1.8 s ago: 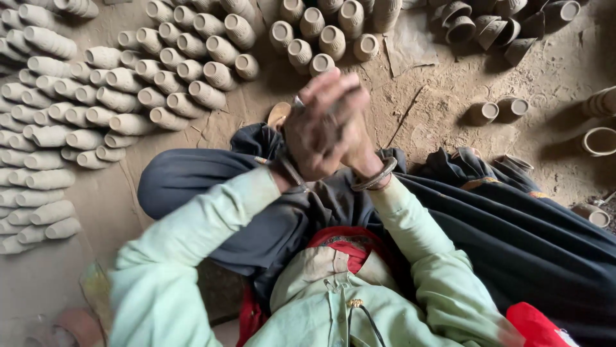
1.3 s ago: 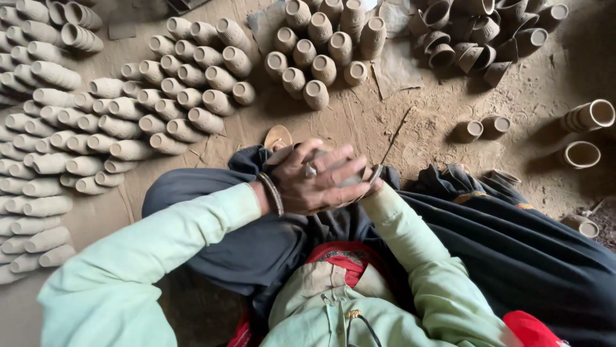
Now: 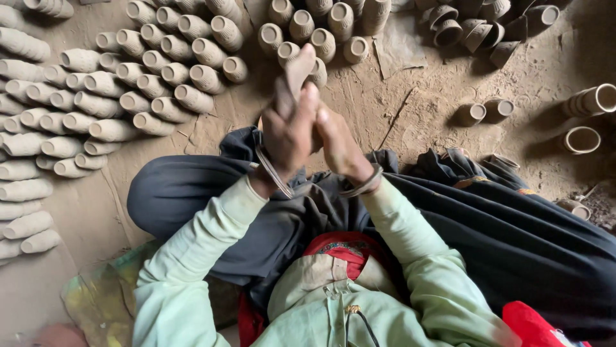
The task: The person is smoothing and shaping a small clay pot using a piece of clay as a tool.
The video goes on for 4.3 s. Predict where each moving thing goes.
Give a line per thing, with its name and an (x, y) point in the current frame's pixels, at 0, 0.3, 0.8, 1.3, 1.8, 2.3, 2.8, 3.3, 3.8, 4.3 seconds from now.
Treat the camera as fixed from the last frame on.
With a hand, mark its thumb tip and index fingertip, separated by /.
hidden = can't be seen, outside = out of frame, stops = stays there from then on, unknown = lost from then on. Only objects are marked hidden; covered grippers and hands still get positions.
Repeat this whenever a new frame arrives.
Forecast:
flat worn sandpaper piece: (296, 82) (321, 129) (340, 122) (310, 78) (310, 86) (314, 86) (270, 102) (265, 113) (310, 140) (282, 137)
small clay cup: (316, 135) (315, 133) (314, 130) (312, 127) (305, 137) (322, 132) (341, 127) (332, 124) (326, 119) (326, 122)
left hand: (301, 81)/(305, 51) (329, 143)/(349, 108) (350, 135)/(361, 88) (312, 84)/(322, 63) (305, 75)/(314, 74) (330, 90)/(339, 69) (268, 84)/(276, 73) (315, 149)/(329, 127) (338, 143)/(328, 118) (321, 150)/(330, 131)
right hand: (316, 118)/(304, 108) (315, 112)/(309, 116) (320, 115)/(311, 107) (313, 130)/(309, 114) (311, 122)/(311, 118) (315, 118)/(314, 106) (351, 94)/(316, 121) (343, 98)/(320, 109) (344, 97)/(321, 102) (338, 97)/(317, 108)

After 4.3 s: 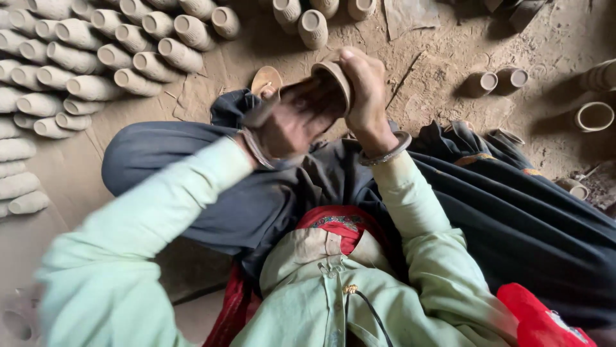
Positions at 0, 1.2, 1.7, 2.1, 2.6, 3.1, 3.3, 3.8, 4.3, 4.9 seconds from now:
flat worn sandpaper piece: (284, 101) (285, 107) (331, 102) (320, 90) (280, 97) (258, 63) (295, 65) (283, 57) (208, 85) (169, 90)
small clay cup: (335, 87) (339, 91) (367, 77) (347, 76) (334, 92) (427, 31) (350, 53) (337, 55) (316, 91) (286, 93)
left hand: (327, 119)/(338, 97) (324, 116)/(337, 90) (351, 111)/(361, 91) (339, 99)/(345, 91) (321, 127)/(337, 104) (253, 56)/(271, 28) (269, 57)/(283, 39) (265, 53)/(276, 28) (180, 92)/(193, 61) (164, 108)/(171, 77)
right hand: (351, 57)/(326, 69) (352, 60)/(327, 74) (392, 53)/(357, 46) (351, 59)/(337, 58) (342, 64)/(330, 71) (435, 13)/outside (378, 36)/(395, 11) (327, 66)/(335, 33) (322, 52)/(290, 80) (290, 64)/(260, 88)

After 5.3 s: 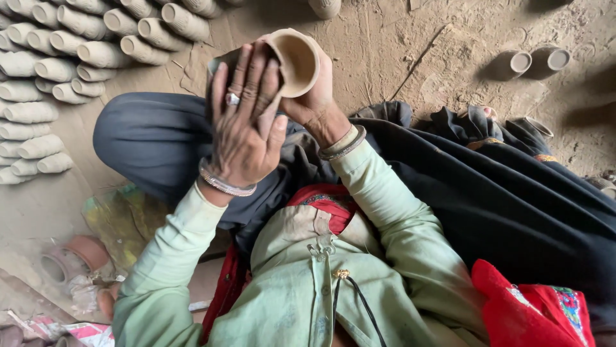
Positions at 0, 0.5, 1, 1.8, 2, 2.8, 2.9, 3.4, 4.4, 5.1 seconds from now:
flat worn sandpaper piece: (241, 82) (279, 70) (254, 48) (275, 38) (302, 51) (251, 46) (250, 43) (269, 39) (292, 46) (252, 39)
small clay cup: (294, 63) (310, 66) (316, 66) hidden hidden (291, 37) (291, 44) (306, 45) hidden (336, 63)
left hand: (279, 109)/(271, 56) (304, 91)/(301, 46) (249, 58)/(256, 67) (337, 73)/(350, 18) (343, 89)/(357, 38) (228, 30)/(263, 8) (230, 26)/(264, 4) (267, 50)/(277, 22) (322, 58)/(325, 27) (234, 42)/(244, 20)
right hand: (307, 39)/(278, 38) (326, 46)/(311, 40) (332, 34)/(298, 43) (315, 51)/(309, 34) (351, 85)/(362, 45) (329, 27)/(296, 6) (333, 19)/(289, 11) (340, 22)/(298, 27) (321, 49)/(302, 50) (329, 35)/(309, 46)

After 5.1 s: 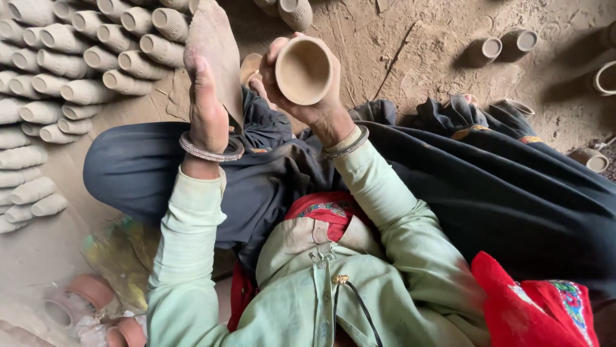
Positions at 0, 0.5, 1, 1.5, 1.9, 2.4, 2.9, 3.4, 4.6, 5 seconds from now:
flat worn sandpaper piece: (217, 58) (237, 68) (281, 88) (271, 101) (263, 102) (280, 102) (274, 99) (167, 62) (184, 89) (187, 108)
small clay cup: (304, 71) (301, 70) (280, 63) (282, 76) (286, 79) (282, 72) (293, 71) (332, 66) outside outside
left hand: (197, 65)/(207, 38) (281, 99)/(285, 55) (315, 102)/(292, 65) (296, 112)/(301, 81) (303, 118)/(307, 101) (300, 95)/(300, 88) (303, 108)/(314, 86) (155, 44)/(158, 5) (163, 114)/(164, 63) (168, 126)/(168, 87)
right hand: (291, 44)/(273, 57) (309, 33)/(281, 38) (310, 37)/(284, 34) (298, 39)/(281, 56) (306, 43)/(288, 57) (295, 49)/(287, 52) (316, 34)/(300, 48) (357, 29)/(313, 49) outside outside

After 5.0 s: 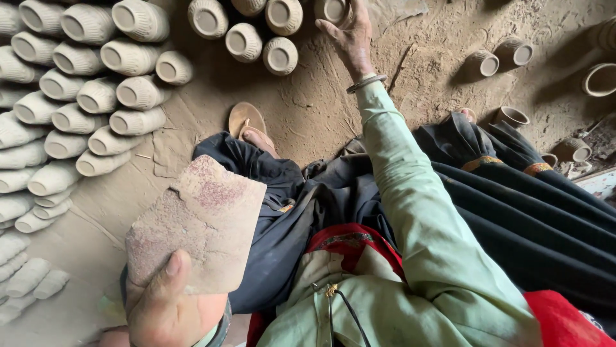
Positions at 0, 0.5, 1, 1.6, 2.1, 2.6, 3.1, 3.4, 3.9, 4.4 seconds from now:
flat worn sandpaper piece: (197, 229) (209, 222) (240, 200) (279, 146) (278, 127) (199, 131) (296, 160) (335, 162) (291, 125) (314, 167)
small clay cup: (333, 10) (331, 9) (351, 18) stops
small clay cup: hidden hidden hidden (384, 33) (320, 113) (344, 139) hidden hidden hidden hidden
left hand: (182, 259)/(175, 209) (194, 251)/(184, 202) (227, 225)/(223, 171) (267, 167)/(274, 107) (275, 134)/(294, 118) (161, 131)/(173, 88) (349, 198)/(368, 162) (373, 214)/(412, 188) (316, 135)/(298, 88) (356, 175)/(373, 147)
right hand: (317, 21)/outside (318, 26)/outside outside (428, 50)/(397, 28) (359, 100)/(313, 92) (354, 99)/(309, 134) (358, 83)/(313, 84) (336, 93)/(351, 85) (307, 163)/(337, 149) (322, 122)/(324, 101)

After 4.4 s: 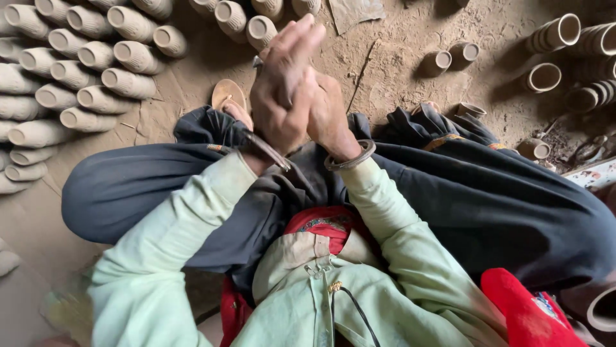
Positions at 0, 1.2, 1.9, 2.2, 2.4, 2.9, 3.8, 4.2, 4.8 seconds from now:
flat worn sandpaper piece: (287, 77) (304, 118) (316, 112) (298, 85) (287, 83) (300, 64) (296, 86) (314, 91) (237, 85)
small clay cup: hidden hidden hidden hidden (295, 113) (304, 112) (291, 123) (303, 114) (326, 96)
left hand: (323, 86)/(333, 52) (336, 130)/(356, 92) (356, 138)/(372, 101) (320, 91)/(333, 63) (297, 61)/(308, 38) (314, 65)/(327, 39) (294, 63)/(313, 49) (302, 50)/(316, 48) (227, 59)/(239, 42)
right hand: (296, 62)/(299, 50) (297, 75)/(302, 72) (242, 105)/(239, 80) (305, 95)/(297, 92) (289, 103)/(302, 103) (310, 97)/(302, 99) (289, 117)/(295, 108) (302, 98)/(298, 88) (341, 75)/(302, 100)

